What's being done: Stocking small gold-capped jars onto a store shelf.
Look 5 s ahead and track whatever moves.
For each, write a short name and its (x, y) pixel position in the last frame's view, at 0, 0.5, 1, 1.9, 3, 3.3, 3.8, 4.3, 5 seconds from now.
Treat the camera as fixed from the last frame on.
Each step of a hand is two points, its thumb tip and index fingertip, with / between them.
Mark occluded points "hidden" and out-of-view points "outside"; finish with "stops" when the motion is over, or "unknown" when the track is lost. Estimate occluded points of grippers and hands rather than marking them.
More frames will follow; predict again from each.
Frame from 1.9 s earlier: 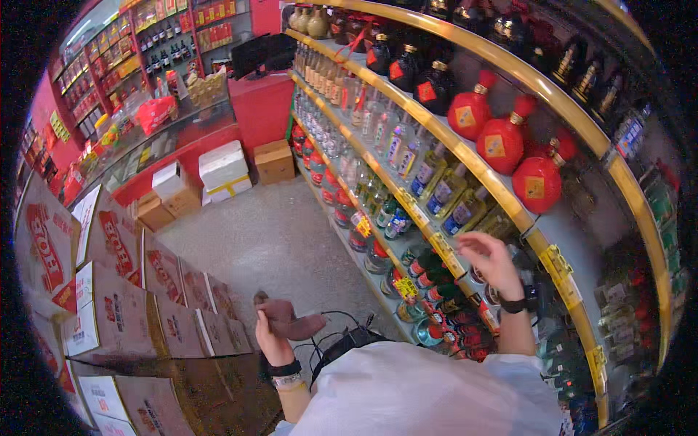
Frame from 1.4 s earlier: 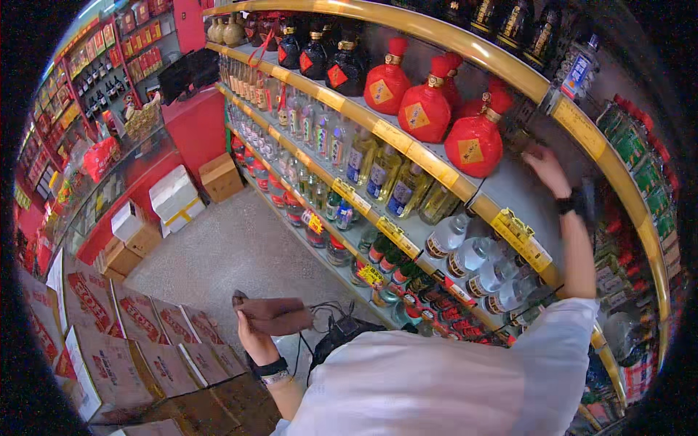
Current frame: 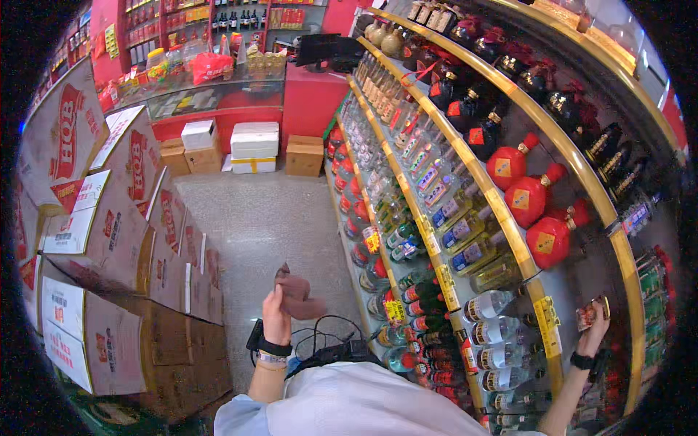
brown cleaning cloth: (296, 295) (350, 306) (391, 295) (402, 296) (403, 296) (400, 290) (397, 289) (379, 281) (399, 282)
small gold-capped glass jar: (590, 314) (489, 300) (399, 293) (401, 300) (404, 289) (400, 296) (395, 300) (409, 290) (401, 302)
left hand: (276, 285)/(291, 283) (345, 294)/(356, 292) (389, 310)/(391, 292) (395, 305)/(395, 296) (394, 307)/(394, 299) (396, 300)/(396, 292) (392, 298)/(392, 290) (377, 289)/(378, 283) (393, 292)/(393, 287)
right hand: (594, 301)/(594, 302) (477, 307)/(492, 286) (387, 310)/(399, 278) (389, 318)/(395, 284) (395, 299)/(406, 274) (390, 309)/(400, 279) (380, 314)/(386, 286) (403, 307)/(409, 275) (391, 316)/(396, 282)

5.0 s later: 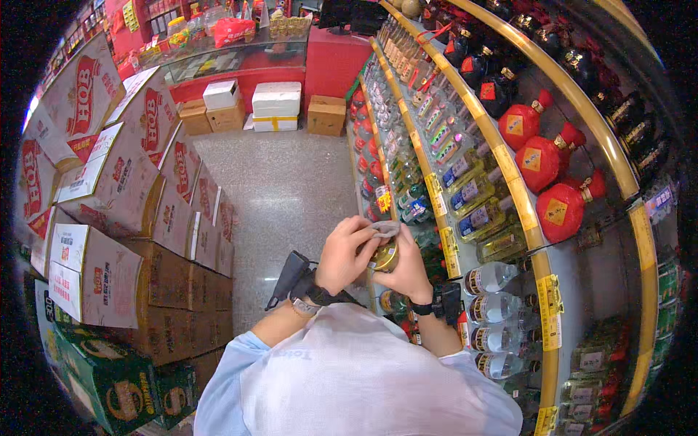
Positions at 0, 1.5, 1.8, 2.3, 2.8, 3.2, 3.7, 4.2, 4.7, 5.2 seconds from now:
brown cleaning cloth: (383, 230) (386, 243) (352, 244) (372, 220) (368, 241) (357, 226) (360, 224) (360, 263) (369, 229) (354, 266)
small gold-capped glass jar: (385, 254) (396, 247) (400, 231) (396, 228) (391, 228) (383, 220) (383, 222) (383, 224) (391, 220) (385, 227)
left hand: (375, 241)/(377, 235) (382, 259)/(386, 250) (354, 234)/(359, 233) (381, 235)/(383, 225) (367, 232)/(376, 239) (362, 234)/(362, 221) (360, 228)/(364, 234) (361, 227)/(370, 235) (368, 237)/(368, 225) (368, 218)/(383, 221)
right hand: (373, 268)/(382, 231) (383, 263)/(391, 232) (385, 239)/(402, 211) (389, 219)/(401, 207) (385, 225)/(398, 202) (373, 216)/(390, 194) (383, 217)/(398, 196) (381, 218)/(404, 192) (377, 214)/(398, 196) (381, 228)/(388, 193)

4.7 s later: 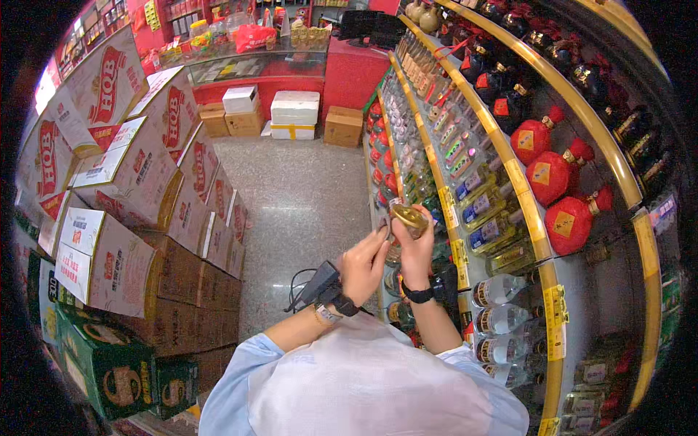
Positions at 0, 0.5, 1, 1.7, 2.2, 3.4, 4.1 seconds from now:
brown cleaning cloth: (385, 234) (368, 270) (374, 271) (347, 265) (289, 228) (313, 134) (301, 79)
small gold-capped glass jar: (406, 228) (401, 233) (404, 223) (382, 232) (337, 226) (321, 97) (331, 42)
left hand: (384, 242)/(384, 231) (384, 225)/(398, 228) (369, 234)/(386, 238) (343, 232)/(362, 233) (309, 242)/(312, 226) (319, 117)/(328, 117) (294, 71)/(302, 71)
right hand: (393, 221)/(414, 205) (398, 233)/(405, 200) (387, 233)/(415, 198) (360, 248)/(389, 207) (316, 233)/(356, 210) (311, 102)/(324, 85) (325, 47)/(335, 41)

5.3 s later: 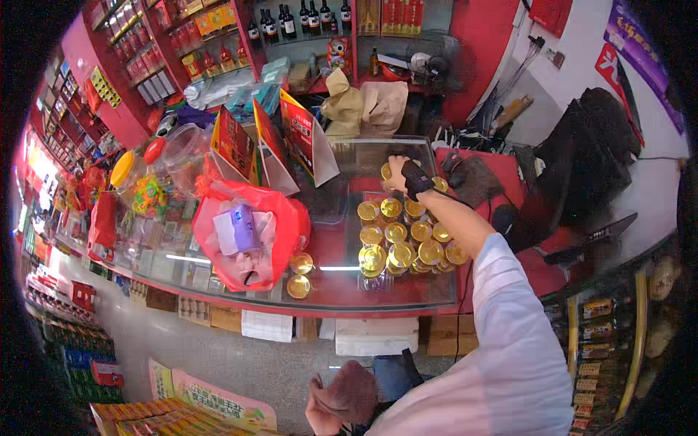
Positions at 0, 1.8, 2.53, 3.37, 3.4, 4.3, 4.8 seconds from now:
brown cleaning cloth: (349, 392) (340, 426) outside hidden hidden hidden hidden
small gold-capped glass jar: (390, 173) (427, 217) hidden hidden hidden hidden hidden
left hand: (309, 392)/(315, 378) (295, 431)/(302, 417) outside unknown
right hand: (383, 183)/(392, 163) (489, 228)/(499, 217) outside unknown

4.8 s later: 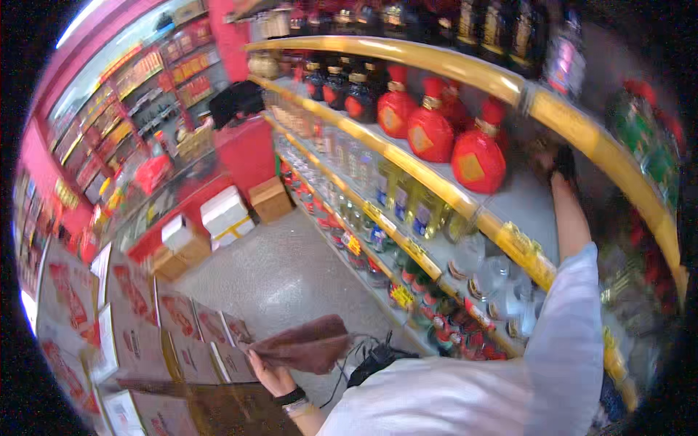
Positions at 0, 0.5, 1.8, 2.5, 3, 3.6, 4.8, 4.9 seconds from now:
brown cleaning cloth: (305, 344) (277, 359) (342, 320) (333, 304) (335, 301) (328, 288) (313, 301) (317, 297)
small gold-capped glass jar: (534, 147) (554, 155) (368, 297) (363, 307) (358, 298) (349, 302) (337, 307) (339, 307)
left hand: (251, 353)/(252, 339) (247, 356)/(250, 342) (339, 299)/(344, 285) (339, 311)/(334, 305) (338, 314)/(337, 308) (329, 300)/(326, 293) (318, 309)/(316, 306) (320, 312)/(317, 306)

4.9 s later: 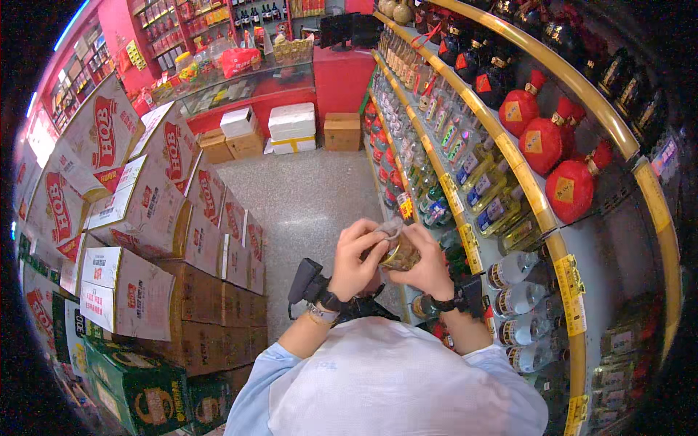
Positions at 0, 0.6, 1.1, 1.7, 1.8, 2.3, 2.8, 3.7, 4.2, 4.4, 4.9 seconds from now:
brown cleaning cloth: (389, 230) (368, 239) (374, 232) (376, 231) (379, 239) (377, 241) (388, 252) (389, 222) (393, 225) (391, 244) (400, 260)
small gold-capped glass jar: (399, 251) (393, 259) (395, 254) (389, 256) (395, 253) (416, 240) (410, 234) (415, 228) (416, 229) (427, 228) (427, 234)
left hand: (385, 245)/(385, 239) (371, 242)/(372, 237) (373, 245)/(374, 239) (374, 241)/(375, 233) (378, 246)/(380, 239) (389, 265)/(389, 259) (383, 246)/(383, 242) (393, 238)/(393, 227) (398, 239)/(399, 226) (409, 255)/(413, 248) (404, 234)/(410, 235)
right hand: (389, 272)/(395, 227) (388, 277)/(391, 235) (386, 275)/(391, 231) (382, 275)/(388, 233) (386, 273)/(393, 229) (401, 262)/(412, 224) (396, 242)/(413, 212) (412, 229)/(418, 206) (408, 227)/(419, 202) (424, 216)/(434, 203) (431, 225)/(437, 204)

